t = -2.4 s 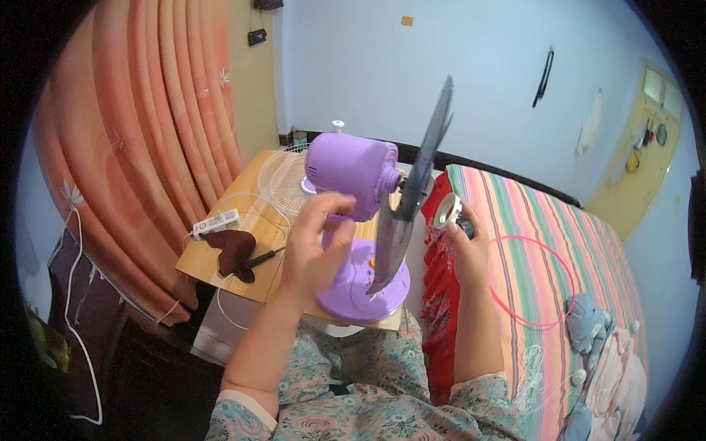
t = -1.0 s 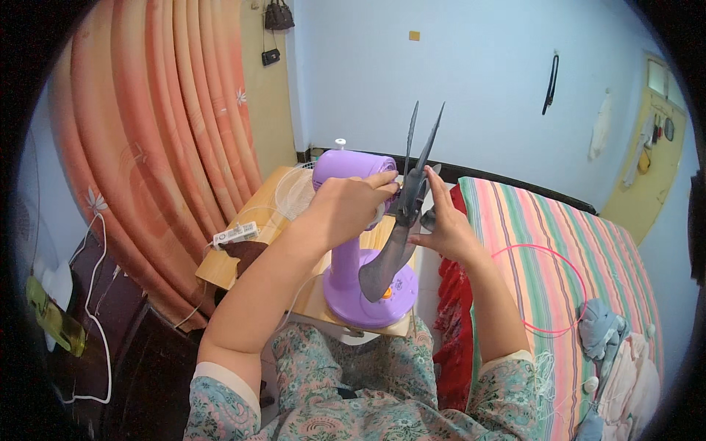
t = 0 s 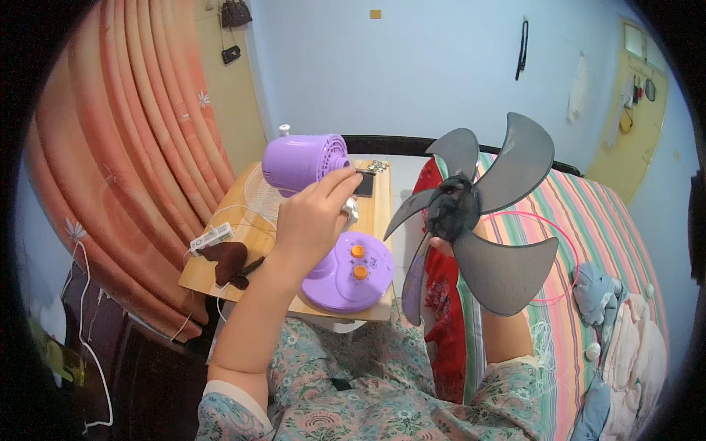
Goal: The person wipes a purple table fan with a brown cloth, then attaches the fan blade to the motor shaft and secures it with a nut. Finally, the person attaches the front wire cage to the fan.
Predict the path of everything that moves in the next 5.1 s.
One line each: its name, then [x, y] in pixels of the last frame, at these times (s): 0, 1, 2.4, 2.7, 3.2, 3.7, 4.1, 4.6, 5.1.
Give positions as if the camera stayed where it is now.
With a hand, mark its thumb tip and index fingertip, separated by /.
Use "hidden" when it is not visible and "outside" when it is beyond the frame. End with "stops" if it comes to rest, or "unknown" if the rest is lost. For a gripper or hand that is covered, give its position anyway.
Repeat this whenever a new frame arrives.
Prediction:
dark grey fan blade: [455, 209] [536, 312] [533, 320] stops
white plastic ring nut: [350, 211] [483, 315] [371, 177] [355, 176] [355, 171] [355, 171] [355, 168] [380, 174] [391, 229]
black blade cap: hidden [533, 352] [390, 185] [379, 185] [373, 188] [379, 186] [379, 186] [398, 196] [398, 251]
left hand: [341, 207]/[357, 179] [484, 318]/[490, 313] [301, 133]/[296, 121] [306, 137]/[305, 133] [305, 138]/[304, 135] [306, 137]/[303, 132] [298, 200]/[289, 177] [366, 249]/[360, 226] [379, 262]/[385, 243]
right hand: [429, 243]/[442, 203] [539, 340]/[536, 336] [358, 201]/[375, 159] [344, 201]/[361, 158] [342, 197]/[357, 157] [350, 189]/[362, 157] [353, 188]/[366, 155] [372, 192]/[389, 162] [381, 246]/[403, 217]

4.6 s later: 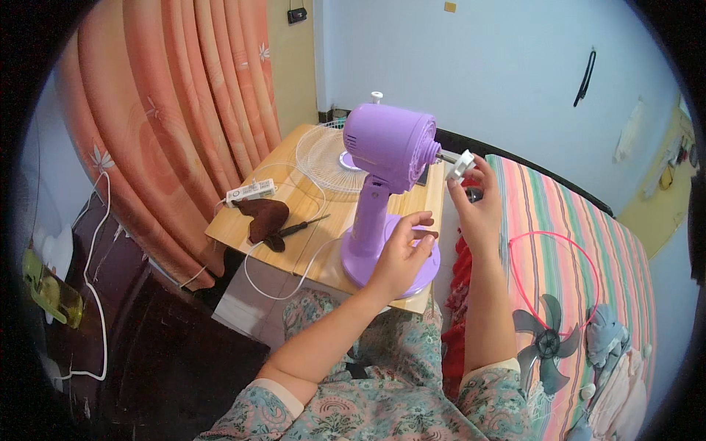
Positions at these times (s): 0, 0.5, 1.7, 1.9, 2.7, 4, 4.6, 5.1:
white plastic ring nut: [461, 168] [458, 225] [430, 276] [438, 284] [536, 376] hidden hidden hidden
black blade cap: [473, 194] [460, 248] [424, 272] [433, 284] [532, 379] hidden hidden hidden
wire cage with purple center cap: [344, 160] [344, 160] [344, 160] [344, 160] [344, 160] [344, 160] [324, 143] [314, 102]
left hand: [429, 238]/[428, 214] [440, 255]/[446, 236] [427, 276]/[427, 255] [436, 290]/[440, 268] [479, 350]/[489, 332] [350, 194]/[352, 181] [372, 186]/[369, 188] [325, 113]/[330, 116]
right hand: [450, 183]/[472, 158] [445, 239]/[472, 216] [441, 280]/[429, 269] [448, 286]/[439, 279] [539, 377]/[542, 380] [421, 259]/[421, 246] [442, 256]/[440, 245] [460, 261]/[459, 253]

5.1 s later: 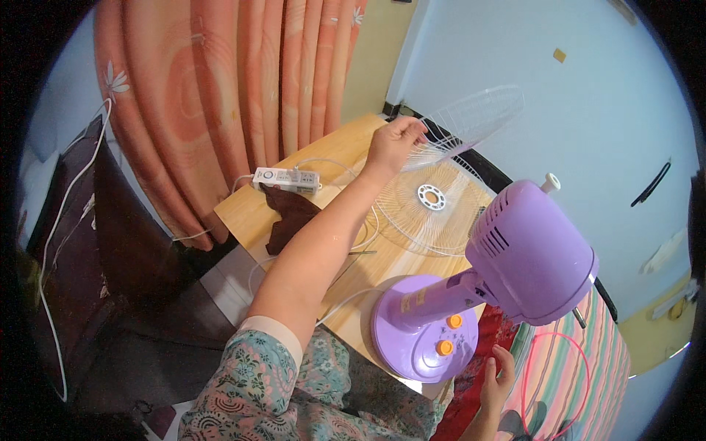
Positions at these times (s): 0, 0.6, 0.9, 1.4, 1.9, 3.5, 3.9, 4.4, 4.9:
wire cage with purple center cap: [458, 132] [446, 94] [436, 98] [423, 148] [390, 170] [520, 297] stops
wire cage with white ring hub: [431, 198] [432, 198] [441, 199] [561, 228] [622, 350] [577, 290] [545, 285] [522, 248] [521, 242]
left hand: [422, 126]/[426, 132] [381, 100]/[391, 108] [384, 99]/[391, 105] [428, 160]/[426, 161] [383, 205]/[386, 194] [434, 284]/[454, 279] [412, 369]/[434, 341] [396, 333]/[409, 308] [370, 321]/[400, 302]
right hand: [492, 360]/[494, 351] [472, 266]/[471, 260] [466, 261]/[466, 256] [564, 311]/[567, 309] [618, 387]/[616, 385] [653, 276]/[654, 246] [539, 326]/[585, 284] [522, 303]/[565, 271] [513, 300]/[552, 272]

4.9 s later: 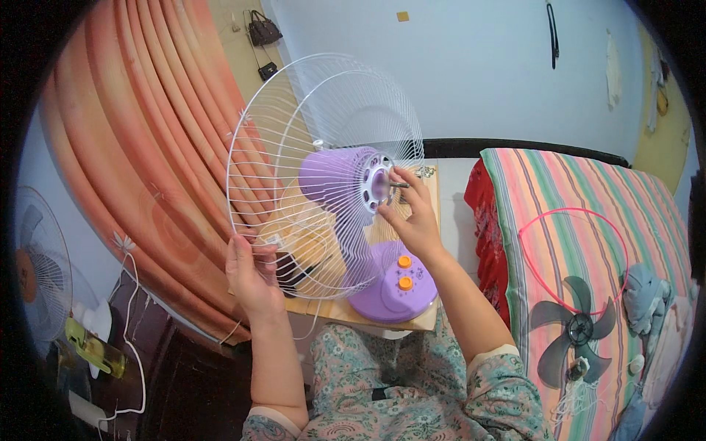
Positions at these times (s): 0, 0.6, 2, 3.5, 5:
wire cage with white ring hub: [351, 180] [505, 259] [507, 248] [460, 209] [384, 182]
left hand: [232, 236]/[248, 232] [473, 387]/[487, 375] [415, 281]/[433, 279] [419, 319]/[390, 259] [326, 306]/[282, 268]

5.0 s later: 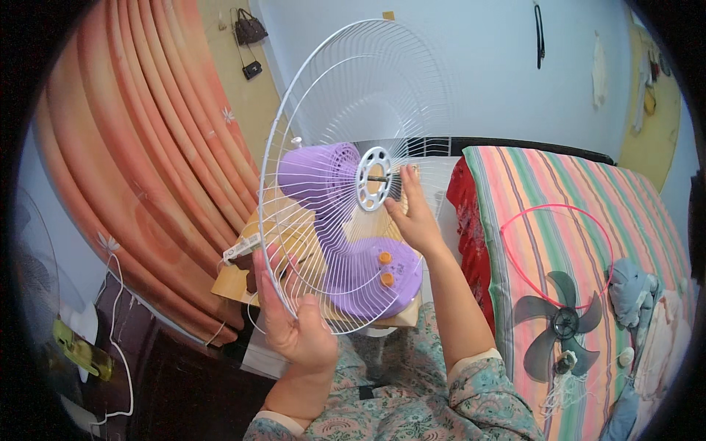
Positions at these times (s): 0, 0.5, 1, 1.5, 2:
wire cage with white ring hub: [362, 179] [343, 179] [345, 179] [338, 182] [356, 177]
left hand: [305, 302]/[260, 264] [298, 290]/[260, 258] [306, 283]/[271, 251] [332, 291]/[259, 236] [303, 266]/[270, 221]
right hand: [385, 202]/[404, 167] [360, 201]/[372, 168] [349, 200]/[362, 160] [341, 191]/[352, 166] [343, 214]/[361, 176]

